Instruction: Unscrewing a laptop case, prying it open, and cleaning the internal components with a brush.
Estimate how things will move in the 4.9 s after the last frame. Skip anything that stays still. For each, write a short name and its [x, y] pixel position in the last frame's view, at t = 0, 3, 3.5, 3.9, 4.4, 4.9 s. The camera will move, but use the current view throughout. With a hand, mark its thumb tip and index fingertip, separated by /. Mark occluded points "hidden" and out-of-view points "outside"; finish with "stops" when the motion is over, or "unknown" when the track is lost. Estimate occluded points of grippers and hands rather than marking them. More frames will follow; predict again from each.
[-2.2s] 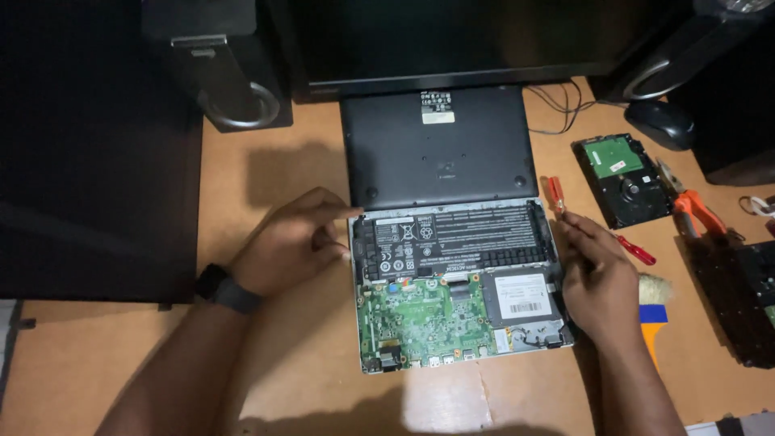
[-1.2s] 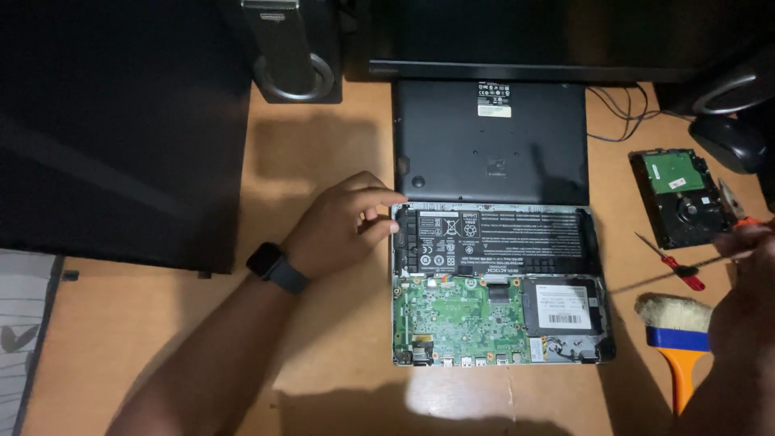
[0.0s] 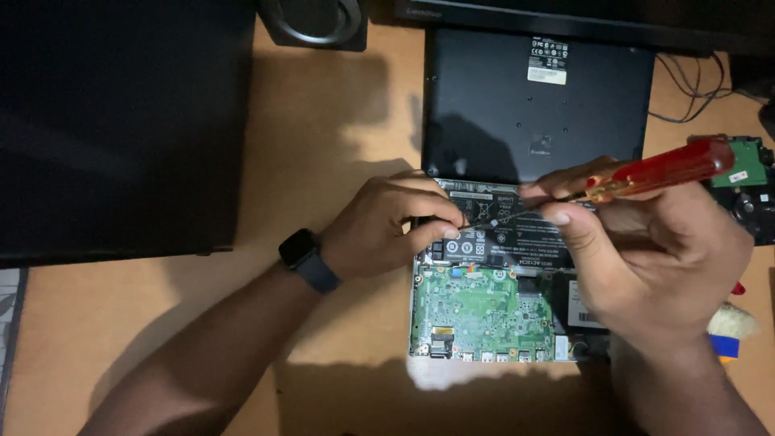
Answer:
long red-handled screwdriver: [603, 189] hidden [559, 237] [560, 209] [551, 238] [555, 251]
left hand: [454, 225]/[463, 226] [448, 229]/[432, 234] [456, 233]/[446, 240] [457, 233]/[460, 248] [428, 226]/[475, 233] [457, 228]/[462, 233]

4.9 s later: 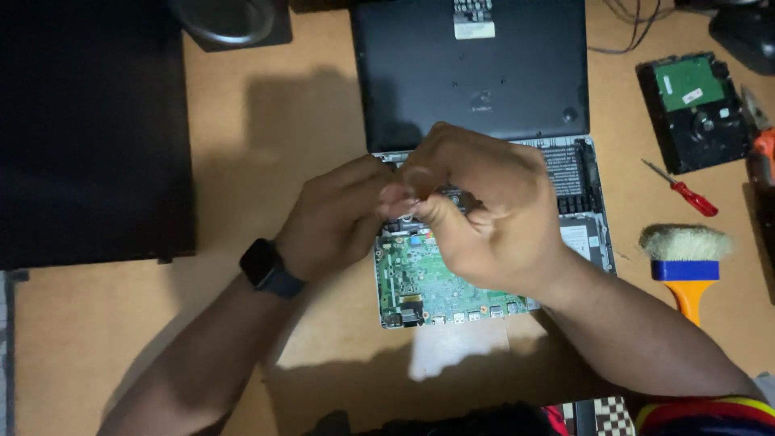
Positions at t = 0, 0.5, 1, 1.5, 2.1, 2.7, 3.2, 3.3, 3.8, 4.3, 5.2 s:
long red-handled screwdriver: [418, 185] [434, 163] [423, 185] [744, 128] [649, 186] [657, 221] stops
small red screwdriver: [683, 190] [683, 190] [683, 190] [683, 190] [703, 198] [719, 203] [466, 215] [426, 201] [401, 192] [406, 186] [399, 197]
left hand: [391, 196]/[402, 201] [385, 200]/[406, 217] [392, 204]/[400, 212] [387, 192]/[401, 157] [385, 179]/[399, 160] [394, 176]/[406, 164] [395, 202]/[415, 196] [397, 211]/[400, 208] [396, 203]/[380, 216] [388, 197]/[366, 215] [388, 202]/[368, 210]
right hand: [399, 198]/[400, 208] [393, 212]/[406, 175] [401, 193]/[406, 200] outside/[774, 48] [666, 212]/[658, 197] [705, 207]/[716, 195] [462, 235]/[463, 208] [423, 218]/[434, 199] [395, 202]/[412, 189] [389, 206]/[407, 186] [440, 206]/[386, 214]

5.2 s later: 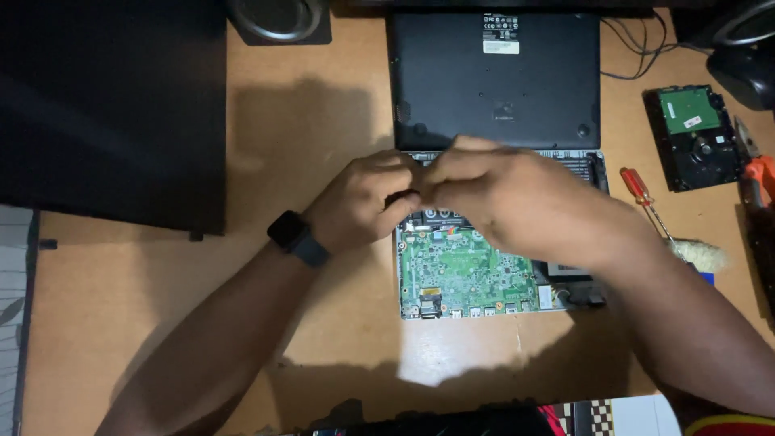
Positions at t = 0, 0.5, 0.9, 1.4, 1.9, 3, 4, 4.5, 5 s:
long red-handled screwdriver: [661, 226] [661, 226] [661, 226] [661, 226] [661, 226] hidden [447, 182] [437, 174] [467, 177]
small red screwdriver: [432, 189] [429, 195] [432, 191] [435, 186] [428, 188] [429, 180] [412, 154] [400, 142] [398, 139]
left hand: [419, 195]/[399, 201] [424, 190]/[437, 191] [420, 186]/[424, 195] [424, 197]/[414, 196] [428, 198]/[422, 192] [432, 201]/[414, 199] [425, 193]/[409, 185] [416, 172]/[397, 171] [415, 170]/[392, 176]
right hand: [474, 199]/[423, 203] [441, 217]/[415, 182] [451, 200]/[420, 195] [429, 209]/[435, 168] [438, 200]/[437, 183] [640, 213]/[644, 189] [480, 126]/[475, 108] [481, 122]/[467, 111] [514, 130]/[507, 128]

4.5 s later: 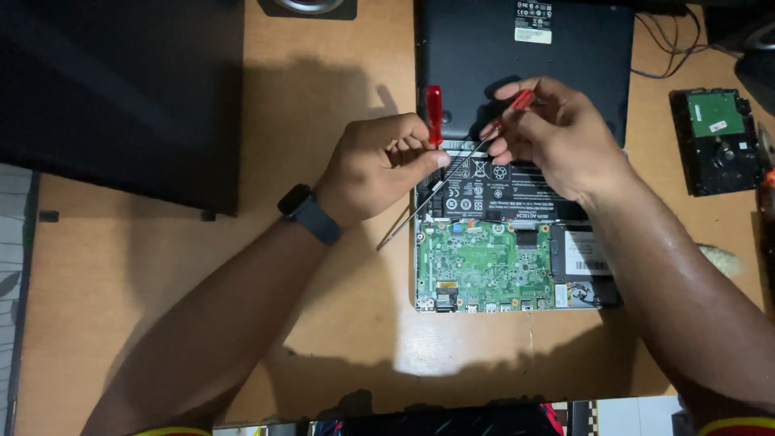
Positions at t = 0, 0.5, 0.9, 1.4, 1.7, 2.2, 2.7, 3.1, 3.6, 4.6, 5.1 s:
long red-handled screwdriver: [463, 162] [495, 166] [634, 165] [708, 189] [721, 213] [660, 196] [573, 164] [567, 160] [564, 167] [551, 195] [534, 194]
small red screwdriver: [434, 125] [432, 122] [430, 124] [439, 126] [450, 135] [419, 118] [396, 124] [378, 128] stops
left hand: [444, 158]/[425, 156] [444, 156]/[420, 160] [441, 157]/[431, 163] [446, 157]/[441, 158] [454, 161]/[433, 168] [413, 153]/[429, 109] [347, 178]/[379, 142] [432, 192]/[445, 182] [439, 192]/[428, 215] [441, 196]/[445, 215] [445, 189]/[439, 214]
right hand: [513, 110]/[498, 97] [548, 119]/[540, 118] [702, 133]/[687, 139] outside outside [764, 211]/[731, 178] [654, 127]/[634, 103] [668, 126]/[621, 108] [656, 120]/[588, 145] [576, 171]/[514, 199] unknown

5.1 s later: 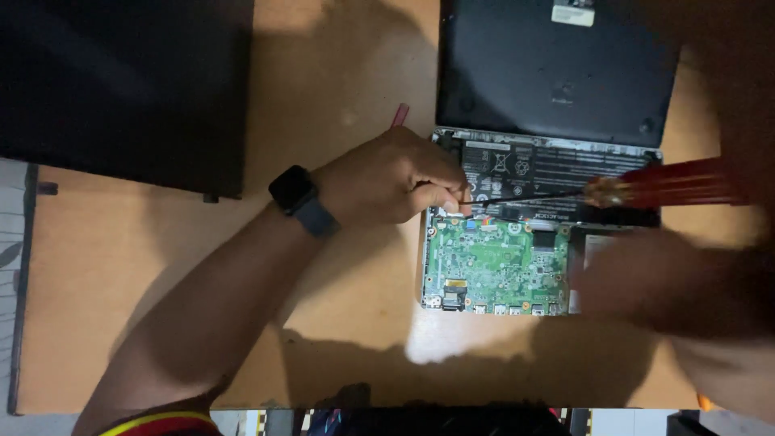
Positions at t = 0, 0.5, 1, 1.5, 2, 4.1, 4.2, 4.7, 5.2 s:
long red-handled screwdriver: [554, 195] [546, 189] [546, 185] [508, 188] [547, 178] hidden [647, 154] [525, 203] [508, 220]
left hand: [460, 190]/[451, 216] [461, 198]/[467, 212] [457, 195]/[451, 206] [456, 202]/[443, 206] [457, 199]/[473, 194] [442, 182]/[460, 187] [440, 187]/[449, 190] [405, 188]/[387, 195] [395, 186]/[370, 193]

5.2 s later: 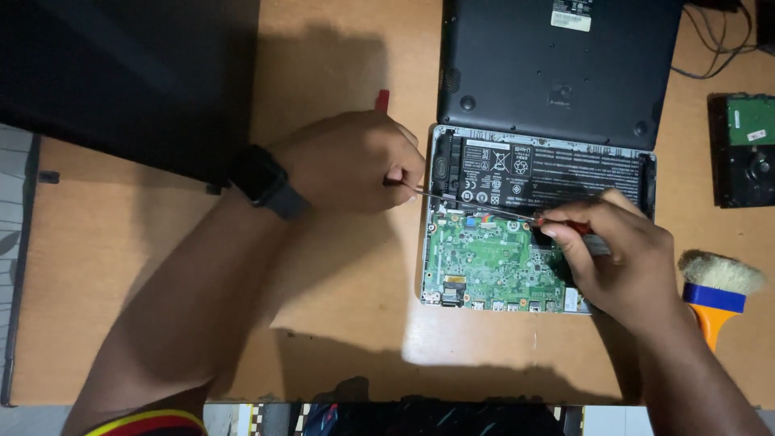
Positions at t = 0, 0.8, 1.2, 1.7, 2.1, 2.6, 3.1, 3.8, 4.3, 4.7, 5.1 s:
long red-handled screwdriver: [506, 214] [508, 216] [505, 215] [503, 217] [506, 218] [640, 215] [622, 141] [621, 131] [622, 131] [610, 144] [609, 148]
left hand: [398, 179]/[374, 185] [404, 181]/[386, 198] [403, 179]/[389, 196] [404, 181]/[397, 189] [405, 180]/[394, 190] [457, 196]/[453, 200] [478, 193]/[477, 194] [474, 188]/[473, 187] [475, 189]/[472, 189] [475, 196]/[475, 200] [473, 196]/[477, 194]
right hand: [547, 230]/[544, 219] [543, 236]/[545, 215] [535, 242]/[539, 219] [534, 245]/[536, 221] [538, 241]/[540, 223] [662, 236]/[679, 201] [674, 133]/[665, 81] [649, 130]/[652, 73] [639, 141]/[632, 93] [599, 169]/[632, 52] [544, 181]/[567, 123]

